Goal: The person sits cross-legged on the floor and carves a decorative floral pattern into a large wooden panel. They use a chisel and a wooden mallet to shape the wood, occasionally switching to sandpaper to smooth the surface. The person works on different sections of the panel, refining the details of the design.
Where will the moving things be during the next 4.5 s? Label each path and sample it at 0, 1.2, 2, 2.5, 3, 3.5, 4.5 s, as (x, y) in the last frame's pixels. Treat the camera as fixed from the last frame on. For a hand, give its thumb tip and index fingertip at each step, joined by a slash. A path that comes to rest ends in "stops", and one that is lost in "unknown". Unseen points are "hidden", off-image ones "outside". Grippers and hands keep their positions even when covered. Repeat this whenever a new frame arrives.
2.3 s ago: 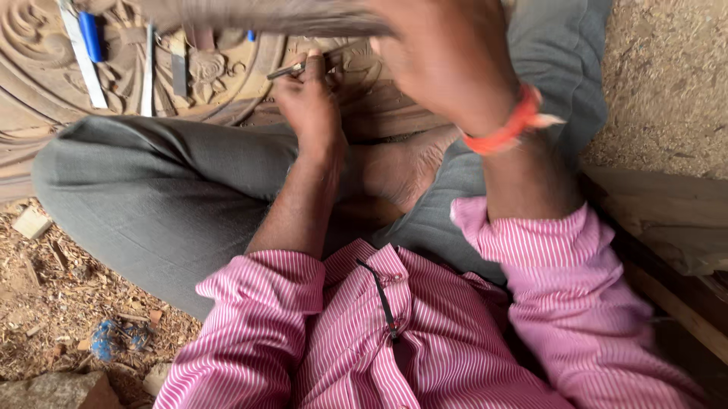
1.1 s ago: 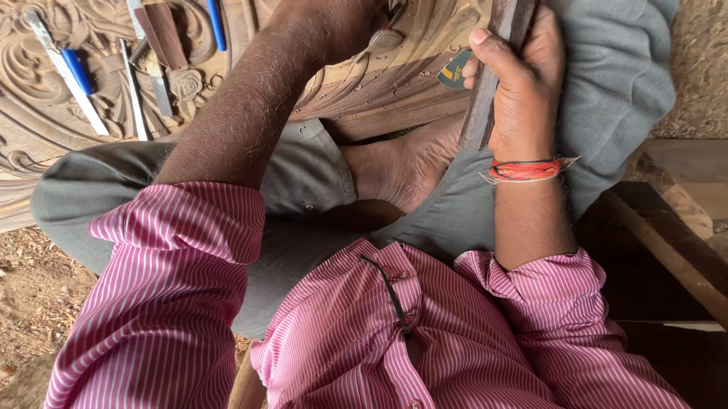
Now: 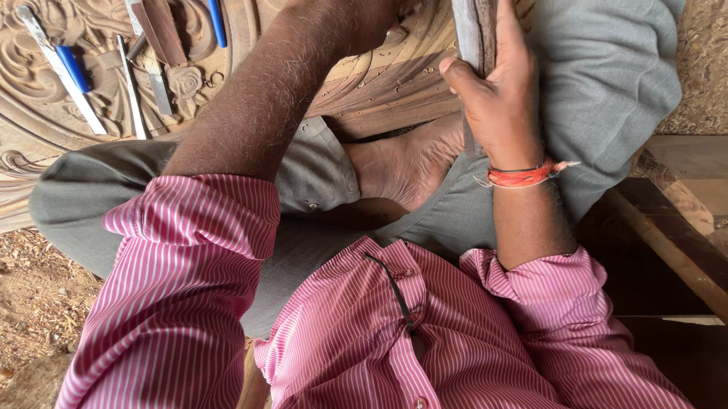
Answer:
wooden stick mallet: (475, 34) (494, 69) (499, 74) (483, 82) (496, 91) (498, 91) (476, 87)
thin dark metal chisel: hidden (440, 35) (436, 45) (437, 62) (439, 68) (438, 68) (423, 82)
left hand: (394, 20)/(405, 10) (416, 28)/(427, 21) (416, 31)/(423, 25) (418, 59)/(416, 53) (412, 64)/(413, 58) (410, 65)/(416, 58) (409, 57)/(409, 58)
right hand: (452, 57)/outside (448, 107)/(510, 54) (450, 122)/(509, 80) (440, 140)/(503, 94) (438, 147)/(500, 105) (436, 149)/(493, 110) (423, 152)/(484, 110)

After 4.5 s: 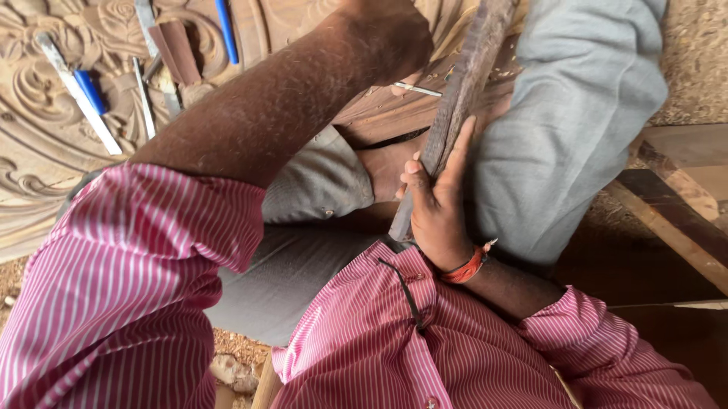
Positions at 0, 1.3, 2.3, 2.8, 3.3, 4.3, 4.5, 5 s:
wooden stick mallet: (461, 97) outside (379, 51) stops
thin dark metal chisel: (415, 89) (225, 55) (223, 89) (227, 68) (223, 99) stops
small green-backed sandpaper piece: (459, 72) (459, 72) (332, 97) (355, 87) (338, 86) (342, 88) (348, 83) (360, 73)
left hand: (399, 65)/(399, 66) (231, 79)/(215, 86) (250, 42)/(217, 40) (265, 59)/(225, 45) (310, 76)/(323, 69) (345, 87)/(327, 87) (327, 132)/(310, 127) (281, 70)/(256, 68)
right hand: (416, 161)/(476, 114) outside (350, 90)/(347, 82) (371, 76)/(364, 74) (355, 83)/(353, 78) (363, 81)/(365, 82) (362, 85)/(368, 81) (357, 71)/(365, 71)

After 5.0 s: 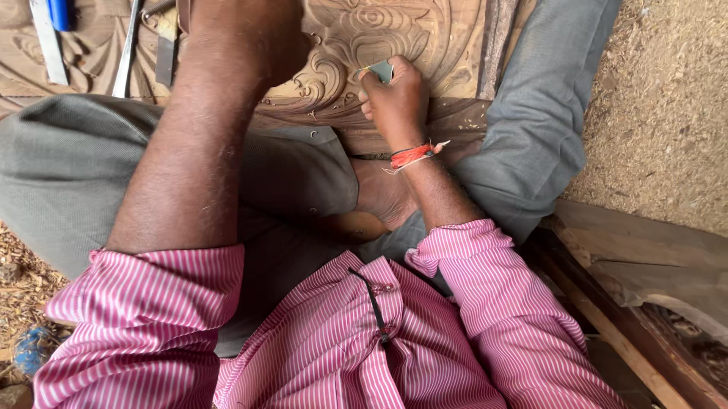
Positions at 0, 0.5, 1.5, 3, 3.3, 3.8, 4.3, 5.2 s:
small green-backed sandpaper piece: (379, 73) (371, 81) (392, 73) (373, 76) (382, 80) (395, 85) (386, 95) (362, 88)
left hand: (308, 36)/(282, 23) (302, 41)/(308, 34) (293, 42)/(305, 38) (320, 51)/(318, 34) (317, 51)/(317, 40) (317, 52)/(323, 39) (320, 56)/(316, 40) (316, 48)/(313, 40)
right hand: (363, 73)/(369, 77) (360, 78)/(367, 82) (386, 75)/(392, 67) (367, 78)/(371, 69) (392, 77)/(379, 64) (399, 78)/(400, 63) (385, 103)/(381, 77) (366, 95)/(356, 91)

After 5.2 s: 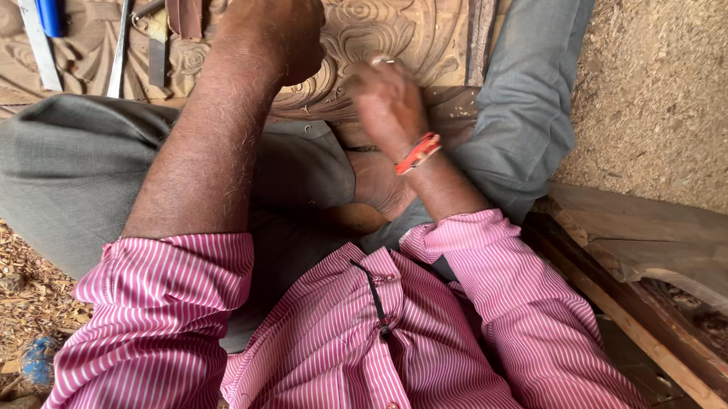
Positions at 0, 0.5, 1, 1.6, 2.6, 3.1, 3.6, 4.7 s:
small green-backed sandpaper piece: (355, 82) (371, 71) (367, 72) (377, 72) (388, 67) (373, 71) (386, 61) (361, 63)
left hand: (306, 44)/(303, 36) (307, 36)/(311, 29) (296, 41)/(296, 38) (273, 34)/(299, 27) (281, 32)/(308, 21) (287, 31)/(302, 37) (282, 42)/(278, 57) (266, 33)/(258, 44)
right hand: (359, 89)/(349, 86) (361, 77)/(365, 71) (365, 76)/(363, 72) (365, 80)/(370, 77) (381, 71)/(387, 69) (370, 72)/(372, 69) (382, 64)/(389, 62) (355, 78)/(358, 70)

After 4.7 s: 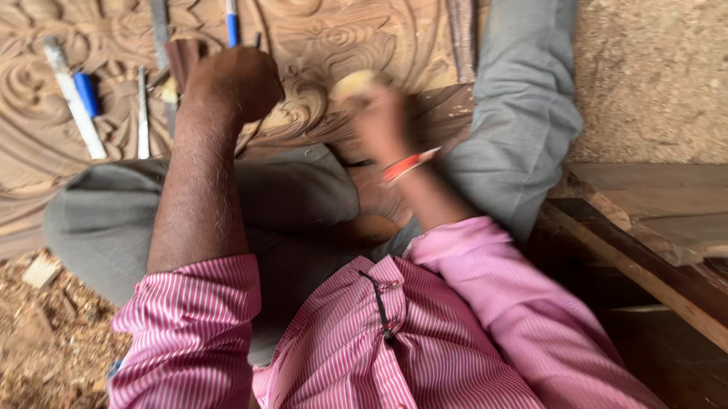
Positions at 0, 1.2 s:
wooden stick mallet: (461, 34) (458, 18)
small green-backed sandpaper piece: (355, 85) (428, 111)
left hand: (258, 83)/(256, 93) (284, 65)/(290, 73)
right hand: (348, 101)/(350, 93) (441, 42)/(449, 27)

